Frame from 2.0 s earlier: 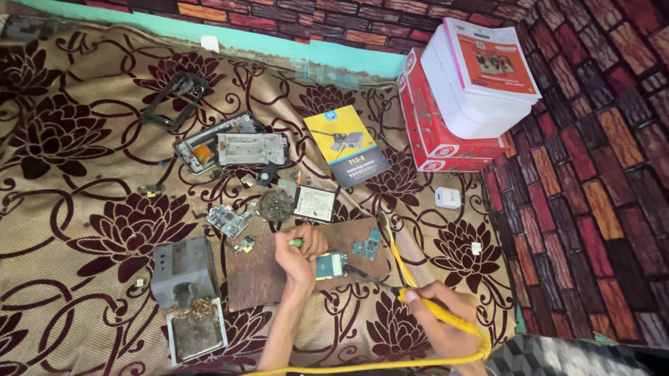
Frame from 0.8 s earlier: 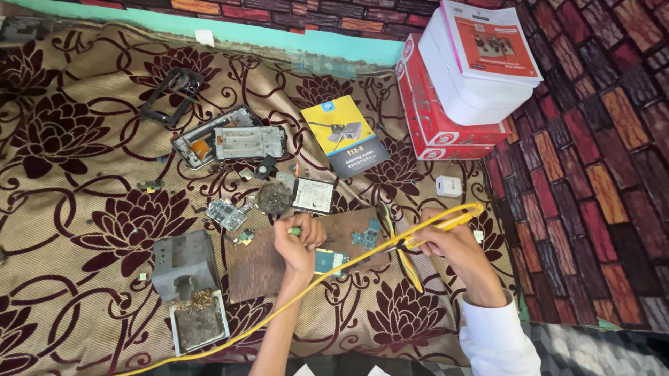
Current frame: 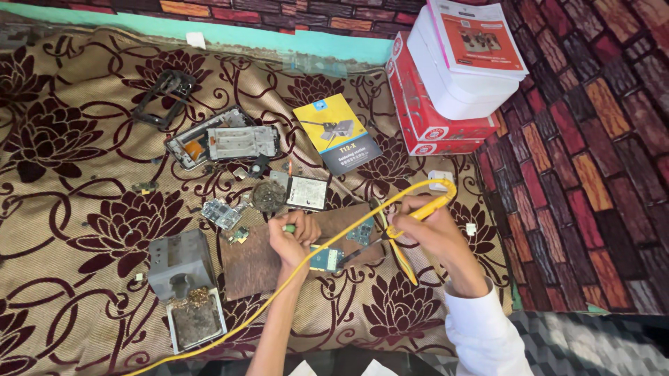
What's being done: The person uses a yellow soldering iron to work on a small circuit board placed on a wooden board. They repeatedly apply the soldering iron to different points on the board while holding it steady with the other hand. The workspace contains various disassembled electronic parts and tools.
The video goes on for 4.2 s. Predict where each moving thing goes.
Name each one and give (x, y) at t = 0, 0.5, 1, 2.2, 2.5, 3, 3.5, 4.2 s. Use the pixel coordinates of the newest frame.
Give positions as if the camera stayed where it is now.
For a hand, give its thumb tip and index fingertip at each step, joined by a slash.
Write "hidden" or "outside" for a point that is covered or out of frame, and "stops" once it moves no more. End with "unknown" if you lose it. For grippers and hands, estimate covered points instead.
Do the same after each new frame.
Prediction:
yellow soldering iron: (403, 225) (400, 220) (391, 216) (411, 235) (413, 241) (415, 258) (413, 257) (409, 265)
teal circuit board with white label: (326, 259) (326, 257) (326, 262) (324, 255) (324, 248) (322, 244) (322, 243) (317, 246)
right hand: (394, 221)/(406, 228) (391, 215)/(401, 223) (380, 215)/(388, 220) (403, 232)/(406, 235) (407, 238)/(415, 242) (404, 252)/(408, 259) (403, 252)/(408, 261) (399, 259)/(405, 267)

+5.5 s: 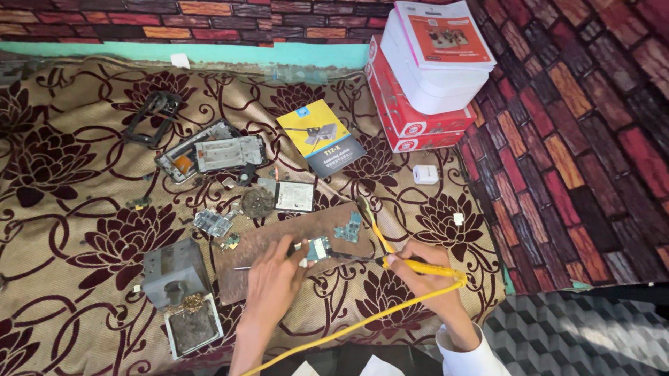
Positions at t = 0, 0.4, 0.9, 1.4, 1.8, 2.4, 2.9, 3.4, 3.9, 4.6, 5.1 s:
yellow soldering iron: (401, 264) (399, 277) (386, 283) (385, 281) (393, 271) (394, 268) (404, 265) (408, 264) (408, 267) (410, 246) (406, 249)
small green-handled screwdriver: (254, 268) (256, 269) (260, 280) (267, 288) (268, 289) (268, 286) (265, 283) (264, 280) stops
left hand: (301, 267)/(305, 246) (299, 273)/(305, 246) (326, 278)/(307, 248) (330, 274)/(308, 253) (330, 272)/(310, 252) (328, 272)/(308, 250) (320, 274)/(308, 246) (318, 274)/(309, 244) (306, 281)/(308, 244) (304, 282)/(310, 245) (301, 285)/(310, 244)
right hand: (391, 261)/(402, 266) (386, 271)/(399, 276) (372, 277)/(392, 288) (376, 275)/(392, 286) (382, 269)/(395, 272) (382, 268)/(395, 269) (393, 267)/(404, 264) (399, 268)/(405, 264) (400, 272)/(406, 269) (405, 237)/(411, 247) (399, 248)/(407, 252)

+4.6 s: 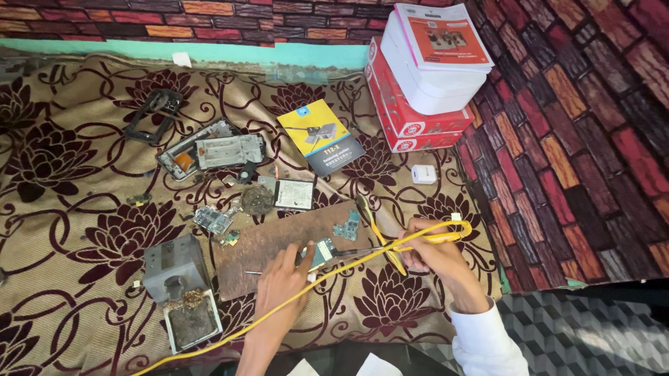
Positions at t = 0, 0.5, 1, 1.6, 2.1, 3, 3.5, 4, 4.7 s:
yellow soldering iron: (408, 245) (404, 248) (414, 245) (401, 250) (404, 250) (405, 268) (402, 278) (398, 289) (396, 276)
small green-handled screwdriver: (261, 274) (261, 273) (272, 263) (248, 259) (244, 264) (250, 273) stops
teal circuit board with white label: (320, 253) (320, 252) (318, 246) (317, 244) (310, 237) (315, 252) stops
left hand: (302, 281)/(309, 244) (300, 283)/(309, 243) (289, 261)/(299, 254) (296, 252)/(292, 248) (292, 256)/(292, 249) (295, 281)/(303, 260) stops
right hand: (403, 237)/(409, 247) (397, 247)/(405, 252) (408, 242)/(413, 248) (392, 248)/(399, 255) (398, 249)/(401, 252) (400, 264)/(410, 275) (394, 273)/(403, 281) (387, 293)/(394, 291) (388, 273)/(397, 277)

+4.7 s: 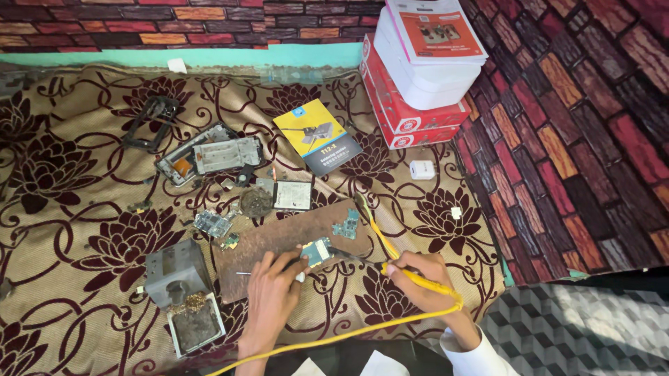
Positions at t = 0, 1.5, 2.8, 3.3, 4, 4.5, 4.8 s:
yellow soldering iron: (398, 273) (399, 236) (308, 207) (233, 304) (190, 312) (183, 311) (183, 311)
small green-handled screwdriver: (253, 274) (255, 275) (260, 266) (261, 266) (262, 266) (272, 273) (337, 278)
teal circuit board with white label: (316, 252) (318, 253) (320, 246) (327, 244) (323, 245) (324, 248) (319, 249)
left hand: (294, 280)/(305, 262) (297, 281)/(307, 258) (303, 274)/(311, 255) (313, 279)/(308, 260) (306, 279)/(311, 252) (311, 285)/(320, 255) (331, 298)/(342, 276)
right hand: (390, 270)/(399, 273) (390, 232)/(402, 242) (301, 204)/(306, 202) (232, 306)/(244, 301) (237, 311)/(179, 291) (347, 273)/(340, 283) (343, 288)/(342, 291)

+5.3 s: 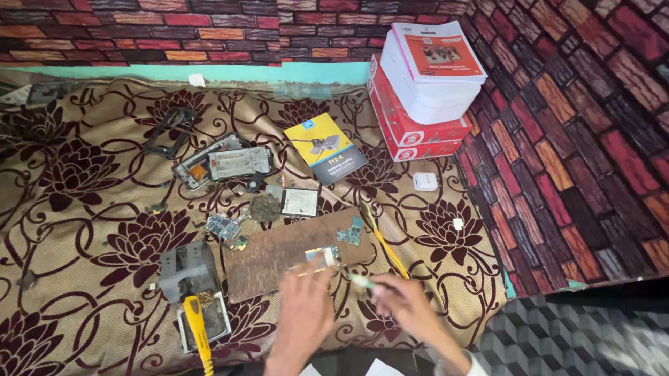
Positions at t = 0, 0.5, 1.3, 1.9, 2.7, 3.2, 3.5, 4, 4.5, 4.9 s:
small green-handled screwdriver: (361, 280) (371, 271) (365, 260) (363, 264) (362, 261) (363, 267) (359, 271) (355, 285) (353, 284) (353, 278)
left hand: (324, 297)/(328, 266) (316, 279)/(315, 257) (319, 280)/(319, 259) (317, 279)/(318, 260) (320, 279)/(317, 261) (321, 282)/(317, 264) (320, 278)/(316, 263) (328, 276)/(316, 265) (310, 298)/(314, 264) (306, 295)/(315, 262)
right hand: (377, 296)/(367, 285) (388, 277)/(379, 265) (379, 260)/(377, 257) (375, 266)/(372, 261) (380, 266)/(372, 257) (373, 276)/(375, 268) (365, 273)/(365, 272) (365, 294)/(364, 292) (358, 297)/(359, 280) (352, 283)/(357, 290)

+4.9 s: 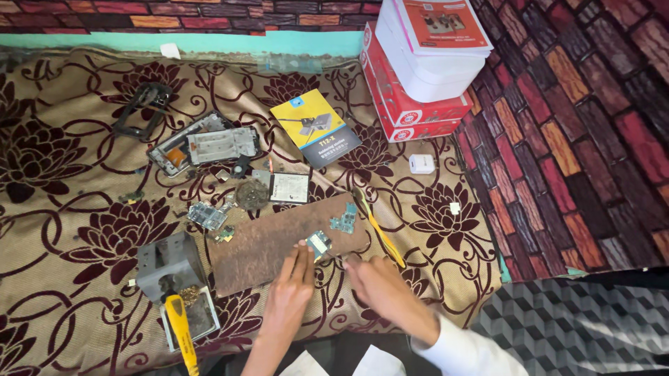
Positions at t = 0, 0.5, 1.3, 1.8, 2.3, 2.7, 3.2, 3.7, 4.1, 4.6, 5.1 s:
small green-handled screwdriver: (346, 262) (341, 266) (342, 262) (340, 261) (337, 259) (341, 255) (338, 252) (334, 256) (356, 260) (356, 238) (348, 269)
teal circuit board with white label: (317, 245) (317, 244) (318, 242) (315, 240) (317, 239) (321, 247) (319, 245) (307, 239) (298, 236) (308, 237) (316, 242)
left hand: (298, 280)/(307, 247) (300, 280)/(306, 247) (299, 278)/(307, 247) (308, 277)/(309, 250) (313, 280)/(314, 250) (313, 290)/(308, 306) (343, 283)/(335, 261) (299, 262)/(297, 262) (294, 226)/(292, 215) (293, 222)/(280, 217) (307, 257)/(292, 261)
right hand: (345, 268)/(350, 274) (346, 283)/(349, 265) (346, 273)/(351, 272) (343, 273)/(342, 264) (340, 267)/(345, 267) (341, 261)/(351, 268) (342, 262)/(345, 257) (337, 264)/(342, 260) (347, 267)/(347, 261) (357, 241)/(354, 232) (351, 272)/(344, 255)

